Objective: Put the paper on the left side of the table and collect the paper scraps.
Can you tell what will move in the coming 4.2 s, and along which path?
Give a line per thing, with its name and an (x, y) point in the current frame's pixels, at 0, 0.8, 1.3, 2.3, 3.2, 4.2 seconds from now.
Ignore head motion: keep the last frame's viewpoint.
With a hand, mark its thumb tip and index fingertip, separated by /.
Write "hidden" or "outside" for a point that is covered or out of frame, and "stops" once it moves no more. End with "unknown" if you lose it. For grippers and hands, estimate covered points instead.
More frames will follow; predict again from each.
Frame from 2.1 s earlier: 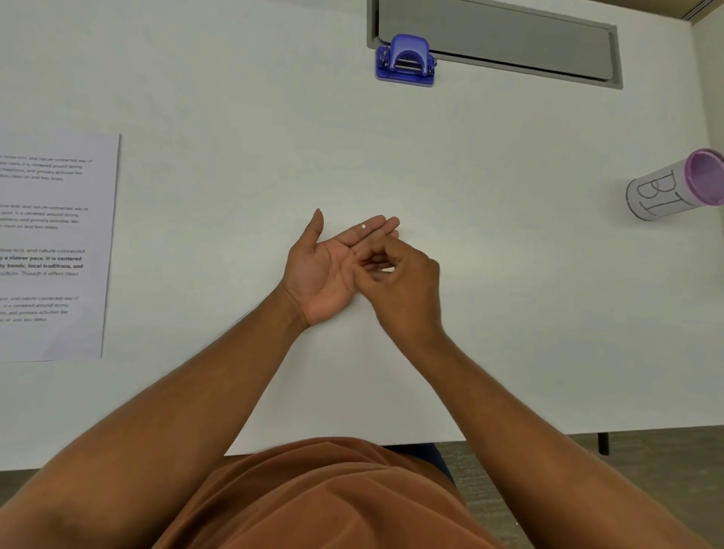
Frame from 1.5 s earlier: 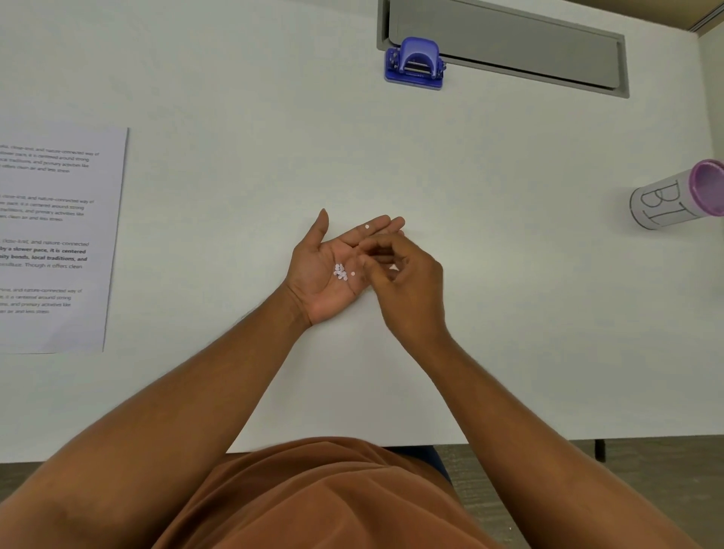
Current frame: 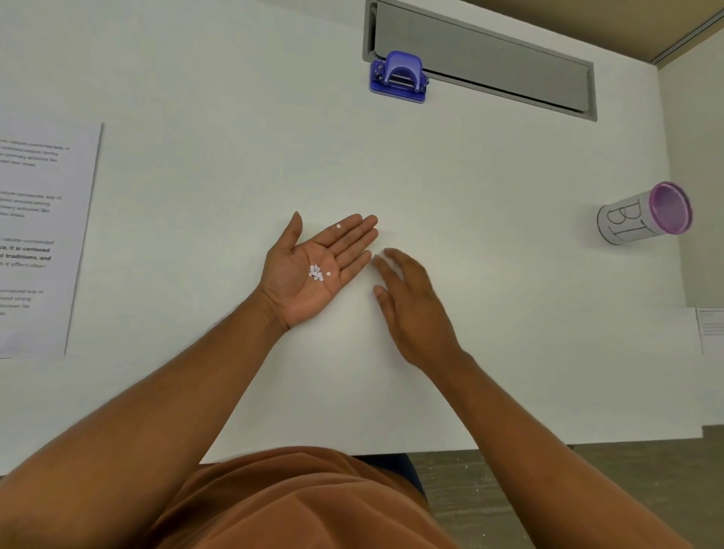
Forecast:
small white paper scraps: (316, 273) (305, 271) (311, 277) (304, 270) (304, 272) (281, 297)
left hand: (312, 214)/(364, 227) (293, 215)/(349, 223) (305, 219)/(360, 230) (299, 212)/(352, 222) (299, 214)/(354, 226) (268, 239)/(324, 239)
right hand: (382, 286)/(382, 257) (389, 298)/(380, 283) (323, 271)/(326, 254) (430, 293)/(426, 277) (394, 294)/(396, 290) (328, 290)/(327, 279)

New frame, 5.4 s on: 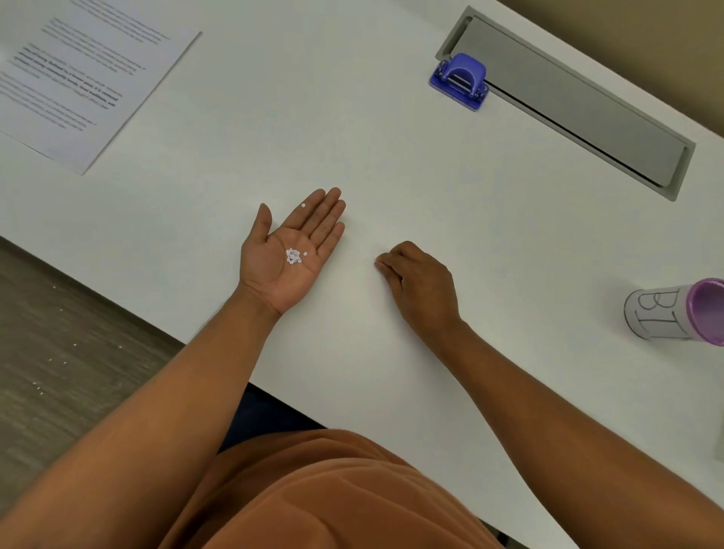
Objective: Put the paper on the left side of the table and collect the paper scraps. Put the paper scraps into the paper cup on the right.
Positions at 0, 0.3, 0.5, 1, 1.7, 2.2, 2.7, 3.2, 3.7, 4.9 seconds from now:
small white paper scraps: (293, 257) (286, 254) (295, 248) (455, 251) (685, 285) (704, 277) outside outside hidden hidden
left hand: (279, 204)/(331, 204) (273, 201)/(326, 200) (283, 189)/(338, 194) (481, 186)/(524, 214) outside outside outside outside outside outside
right hand: (386, 260)/(386, 263) (391, 264)/(391, 267) (399, 254)/(392, 261) (525, 254)/(515, 265) outside outside outside outside outside outside

